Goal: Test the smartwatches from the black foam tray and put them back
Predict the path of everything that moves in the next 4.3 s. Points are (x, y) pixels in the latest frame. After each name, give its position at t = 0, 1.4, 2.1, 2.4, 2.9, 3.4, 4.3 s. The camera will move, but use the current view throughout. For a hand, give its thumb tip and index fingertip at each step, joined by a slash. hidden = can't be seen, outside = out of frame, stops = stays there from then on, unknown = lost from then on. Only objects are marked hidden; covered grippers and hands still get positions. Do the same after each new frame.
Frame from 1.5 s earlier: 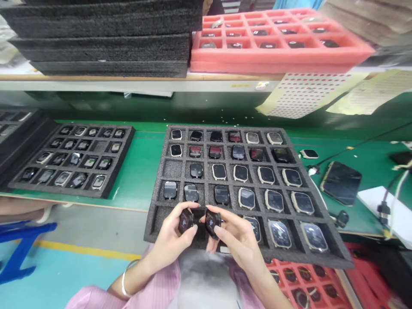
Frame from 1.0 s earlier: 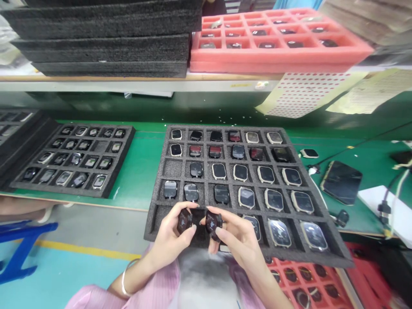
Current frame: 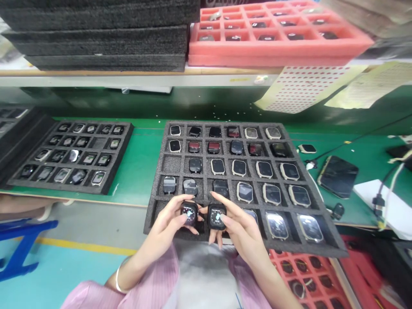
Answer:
black smartwatch: (189, 214) (161, 212) (179, 208) (181, 211) (185, 211) (186, 212) (186, 215)
black smartwatch: (217, 216) (197, 217) stops
silver smartwatch: (251, 221) (242, 219) (246, 210) (245, 216) (239, 217) (231, 215) (230, 214)
left hand: (187, 212)/(193, 197) (173, 225)/(167, 193) (190, 209)/(186, 192) (191, 211)/(187, 196) (194, 215)/(192, 198) (196, 215)/(194, 196) (193, 218)/(195, 201)
right hand: (221, 214)/(213, 192) (248, 227)/(245, 211) (255, 208)/(241, 186) (250, 213)/(236, 195) (245, 214)/(233, 195) (238, 212)/(228, 194) (236, 214)/(225, 194)

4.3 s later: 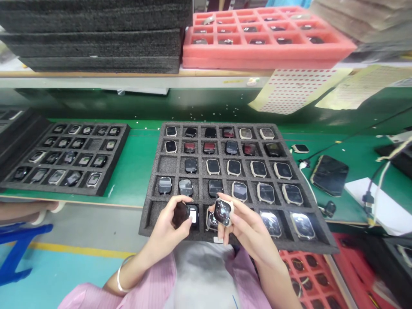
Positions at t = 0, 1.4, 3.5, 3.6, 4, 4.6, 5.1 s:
left hand: (188, 217)/(190, 200) (190, 215)/(189, 197) (189, 217)/(191, 200) (187, 218)/(190, 204) (193, 219)/(188, 189) (189, 213)/(189, 189) (189, 207)/(191, 194)

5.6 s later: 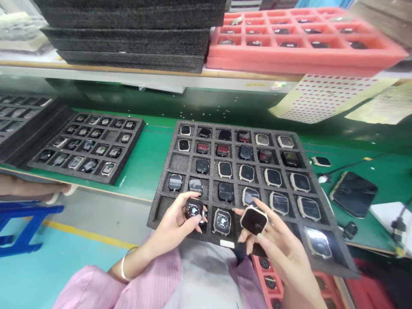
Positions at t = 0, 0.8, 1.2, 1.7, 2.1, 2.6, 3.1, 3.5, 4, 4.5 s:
black smartwatch: (194, 210) (200, 214) (199, 219) (200, 220) (199, 218) (200, 215) (206, 216) (206, 217) (199, 221) (197, 219)
silver smartwatch: (254, 221) (236, 222) (235, 225) (234, 226) (235, 225) (234, 225) (236, 221) (237, 222) (232, 225) (232, 226)
left hand: (201, 214)/(199, 195) (209, 219)/(210, 201) (205, 223)/(211, 209) (205, 225)/(211, 211) (206, 224)/(210, 208) (209, 223)/(209, 202) (205, 216)/(212, 197) (206, 217)/(214, 201) (206, 226)/(209, 212) (204, 225)/(206, 211)
right hand: (259, 228)/(256, 198) (241, 227)/(233, 204) (238, 230)/(230, 207) (236, 231)/(229, 209) (238, 230)/(228, 207) (239, 227)/(228, 203) (238, 225)/(233, 200) (238, 223)/(233, 199) (235, 231)/(227, 209) (234, 231)/(228, 208)

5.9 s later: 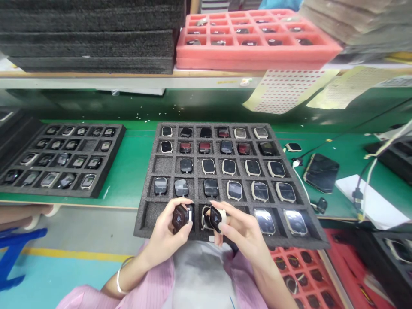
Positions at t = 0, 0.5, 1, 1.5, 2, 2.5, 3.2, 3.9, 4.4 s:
black smartwatch: (180, 217) (181, 215) (190, 216) (189, 216) (186, 215) (183, 219) (169, 214) hidden hidden
silver smartwatch: (217, 219) (216, 218) (221, 219) (222, 219) (234, 220) (241, 225) stops
silver smartwatch: (265, 221) (265, 221) (265, 221) (265, 221) (265, 221) (259, 221) (275, 225) (411, 297) outside
silver smartwatch: (206, 218) (206, 218) (206, 218) (206, 218) (206, 218) (206, 218) (206, 218) (239, 235) (265, 249)
left hand: (188, 220)/(190, 203) (192, 223)/(189, 197) (189, 217)/(194, 197) (189, 218)/(194, 198) (186, 217)/(190, 196) (188, 219)/(192, 202) (177, 224)/(171, 194) unknown
right hand: (218, 223)/(211, 201) (220, 220)/(212, 196) (222, 218)/(216, 198) (223, 215)/(216, 198) (231, 230)/(229, 201) (262, 219)/(259, 209) (269, 222)/(271, 216) (319, 244)/(287, 214) (328, 244)/(295, 217)

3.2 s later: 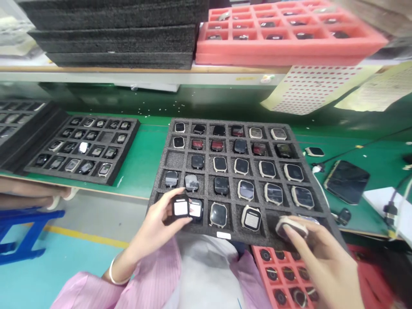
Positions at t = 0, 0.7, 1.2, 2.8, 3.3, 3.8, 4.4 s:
silver smartwatch: (292, 228) outside outside outside outside (371, 240) (325, 221)
silver smartwatch: (218, 214) (250, 233) (275, 249) hidden hidden hidden (263, 219)
right hand: (283, 227)/(286, 221) (342, 254)/(305, 220) (353, 255)/(314, 224) (301, 247)/(275, 219) (315, 250)/(283, 220) (300, 232)/(285, 211) (287, 220)/(275, 198)

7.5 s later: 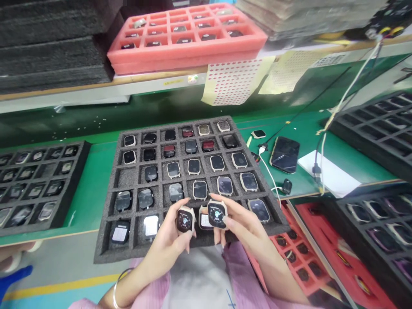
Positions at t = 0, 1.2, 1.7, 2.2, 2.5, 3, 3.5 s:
silver smartwatch: (185, 220) (184, 226) (183, 228) (182, 228) (180, 225) (179, 226) (186, 221)
left hand: (191, 226)/(188, 200) (193, 230)/(191, 212) (193, 233)/(193, 216) (192, 231)/(191, 214) (189, 228)/(188, 212) (191, 229)/(187, 211) (188, 223)/(188, 200)
right hand: (222, 217)/(212, 194) (219, 220)/(211, 198) (218, 225)/(209, 202) (219, 226)/(210, 203) (219, 225)/(210, 201) (221, 228)/(210, 202) (227, 213)/(213, 196)

